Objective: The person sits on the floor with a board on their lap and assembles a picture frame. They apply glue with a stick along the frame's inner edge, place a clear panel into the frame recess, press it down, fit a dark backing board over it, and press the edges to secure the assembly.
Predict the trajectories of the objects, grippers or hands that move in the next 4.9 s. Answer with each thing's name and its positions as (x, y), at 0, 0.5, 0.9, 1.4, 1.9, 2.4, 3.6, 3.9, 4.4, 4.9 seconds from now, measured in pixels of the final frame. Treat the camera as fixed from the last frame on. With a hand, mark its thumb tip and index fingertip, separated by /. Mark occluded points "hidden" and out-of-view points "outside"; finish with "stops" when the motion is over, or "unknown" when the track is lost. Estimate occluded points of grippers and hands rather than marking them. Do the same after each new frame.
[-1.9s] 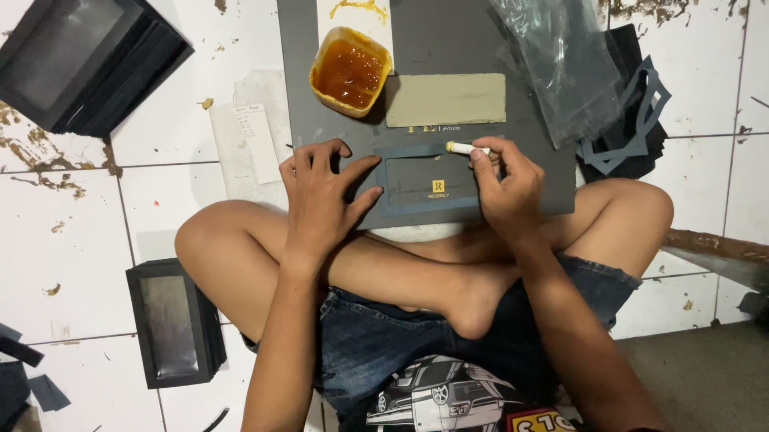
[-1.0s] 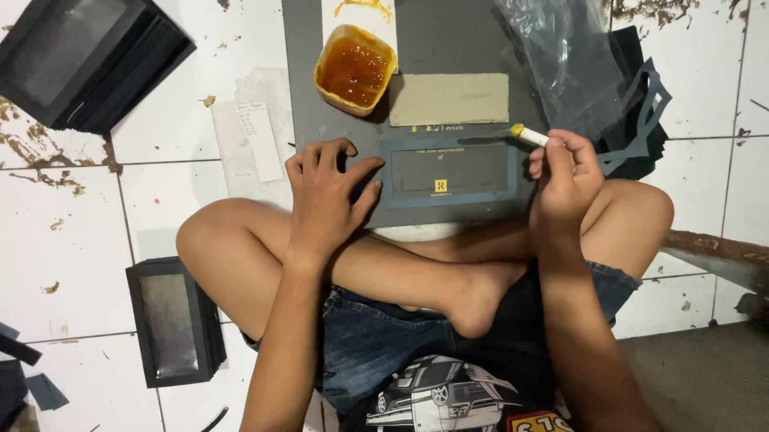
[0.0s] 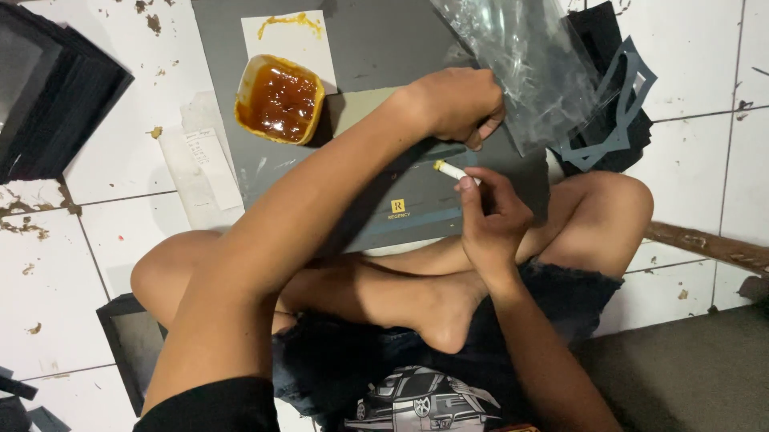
white glue applicator stick: (455, 173) (408, 177) (373, 202) (386, 254) (341, 147) (278, 89) (333, 195) (337, 215) (383, 252) (388, 236)
left hand: (470, 146)/(478, 135) (472, 138)/(480, 133) (480, 131)/(482, 133) (495, 130)/(486, 131) (296, 196)/(292, 189) (293, 188)/(288, 181) (311, 174)/(302, 177) (313, 175)/(302, 178) (304, 175)/(301, 169) (325, 231)/(312, 211)
right hand: (465, 183)/(470, 172) (418, 189)/(418, 178) (365, 202)/(364, 190) (401, 266)/(405, 251) (357, 146)/(352, 134) (297, 80)/(283, 72) (342, 195)/(340, 190) (348, 215)/(344, 214) (402, 248)/(399, 240) (394, 243)/(399, 231)

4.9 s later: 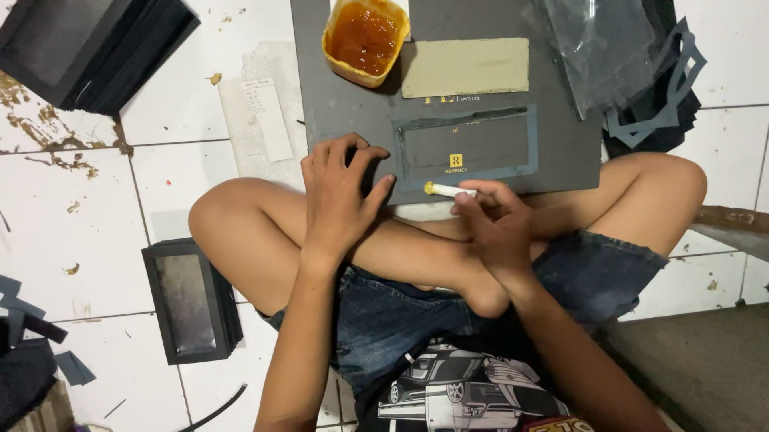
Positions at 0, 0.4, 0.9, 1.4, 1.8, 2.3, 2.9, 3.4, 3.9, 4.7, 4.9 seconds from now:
white glue applicator stick: (449, 191) (426, 192) (456, 185) (441, 194) (463, 190) (441, 193) (489, 125) (356, 44) (363, 52) (468, 135) (560, 162)
left hand: (392, 178)/(384, 156) (401, 191)/(389, 157) (402, 193)/(391, 158) (402, 193)/(391, 159) (403, 193)/(392, 159) (403, 195)/(393, 160) (402, 192)/(393, 159) (391, 186)/(381, 156) stops
right hand: (456, 197)/(460, 186) (429, 197)/(436, 192) (459, 192)/(463, 191) (439, 201)/(441, 192) (457, 198)/(459, 188) (444, 206)/(445, 196) (499, 133)/(504, 120) (355, 38)/(357, 30) (367, 41)/(367, 37) (480, 130)/(478, 129) (590, 163)/(584, 157)

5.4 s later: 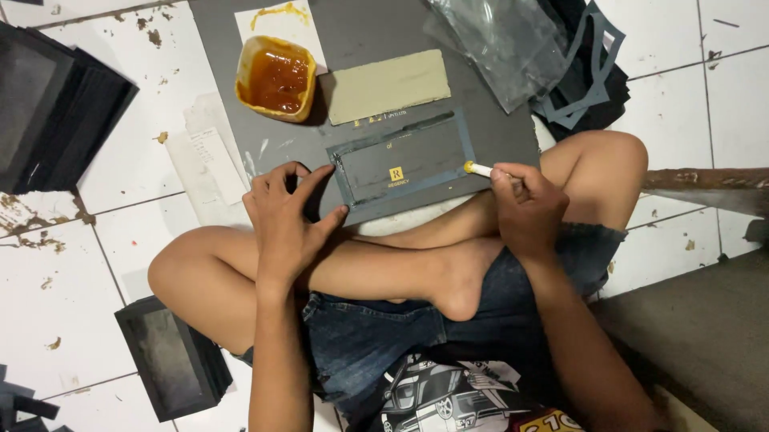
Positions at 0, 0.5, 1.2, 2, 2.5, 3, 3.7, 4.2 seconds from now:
white glue applicator stick: (487, 172) (442, 183) (416, 193) (378, 205) (406, 197) (481, 175) (538, 156) (502, 137)
left hand: (347, 214)/(333, 173) (347, 212)/(332, 172) (347, 214)/(332, 172) (343, 217)/(328, 173) (343, 218)/(330, 169) (347, 214)/(333, 169) (341, 204)/(338, 172) (470, 112)/(456, 114)
right hand: (494, 175)/(496, 168) (447, 186)/(448, 182) (424, 195)/(421, 190) (387, 213)/(384, 207) (415, 207)/(415, 202) (485, 178)/(485, 176) (543, 163)/(548, 153) (506, 141)/(505, 133)

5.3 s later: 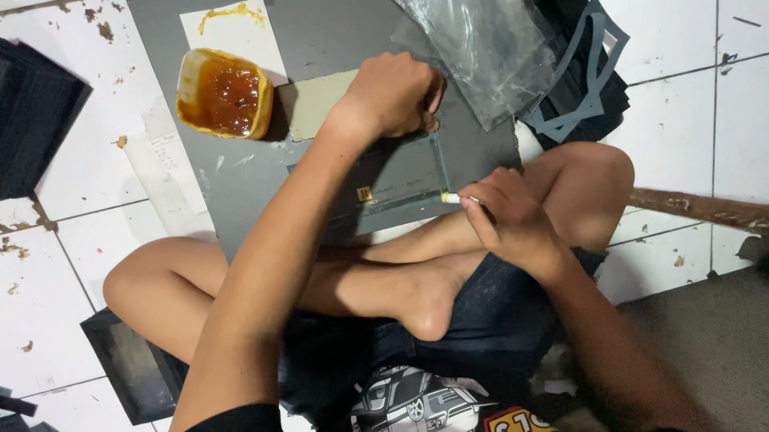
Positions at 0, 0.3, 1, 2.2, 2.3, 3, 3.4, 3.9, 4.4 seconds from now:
white glue applicator stick: (459, 199) (506, 179) (333, 77) hidden hidden (335, 82) stops
clear plastic sheet: hidden hidden hidden (468, 35) (473, 28) (484, 130) (394, 207) (357, 317) (333, 321)
clear plastic sheet: hidden hidden hidden hidden hidden hidden hidden (355, 354) (338, 346)
left hand: (426, 125)/(421, 109) (416, 115)/(419, 117) (258, 210)/(265, 205) (411, 75)/(376, 47) (421, 54)/(386, 42) (402, 120)/(402, 120) (343, 228)/(317, 200) (386, 378)/(373, 375) (382, 367)/(380, 385)
right hand: (467, 201)/(465, 199) (524, 193)/(526, 180) (335, 90)/(323, 75) (535, 124)/(545, 115) (536, 120)/(543, 113) (588, 137)/(572, 128) (529, 236)/(510, 226) (405, 413)/(402, 395) (387, 347)/(377, 300)

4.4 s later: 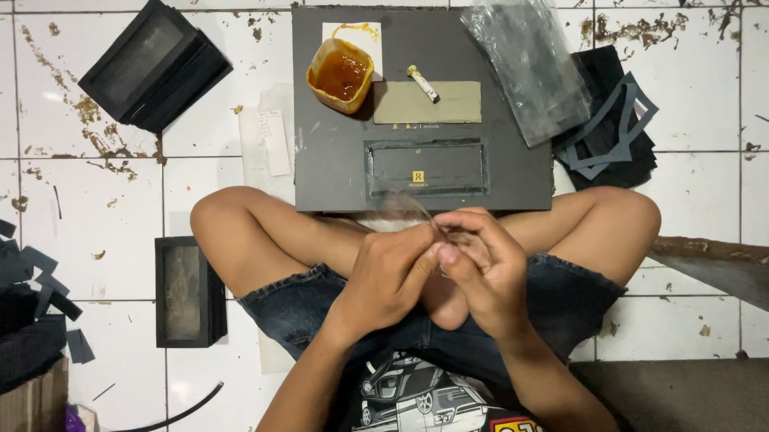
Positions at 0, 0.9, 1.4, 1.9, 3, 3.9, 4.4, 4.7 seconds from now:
clear plastic sheet: (406, 212) (391, 187) (422, 182) (424, 225) (435, 162) stops
clear plastic sheet: (415, 214) (563, 58) (562, 63) (552, 62) hidden hidden hidden hidden
left hand: (442, 240)/(432, 268) (331, 183)/(337, 209) (379, 173)/(385, 200) (385, 199)/(378, 224) (389, 164)/(392, 148) stops
right hand: (440, 247)/(437, 219) (660, 71)/(641, 74) (622, 106)/(622, 98) (512, 195)/(493, 189) (524, 168)/(522, 159) (520, 167)/(518, 157) (497, 166)/(491, 152) (492, 169)/(488, 157)

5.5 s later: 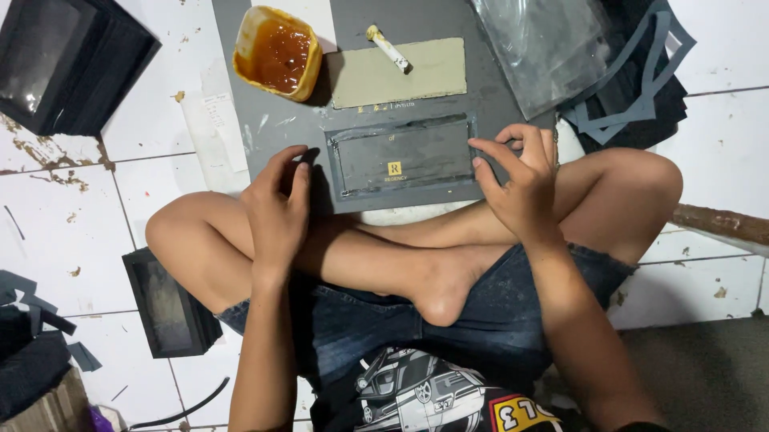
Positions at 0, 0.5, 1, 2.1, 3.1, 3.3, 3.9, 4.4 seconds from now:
left hand: (304, 167)/(308, 149) (313, 133)/(306, 129) (306, 139)/(295, 139) (328, 183)/(319, 134) (309, 159)/(325, 142) (310, 156)/(325, 140) (313, 153)/(325, 136) (330, 155)/(325, 132)
right hand: (475, 157)/(469, 145) (398, 173)/(385, 155) (333, 187)/(309, 173) (448, 212)/(429, 177) (365, 167)/(355, 133) (421, 154)/(412, 119) (475, 146)/(473, 111) (479, 146)/(497, 104)

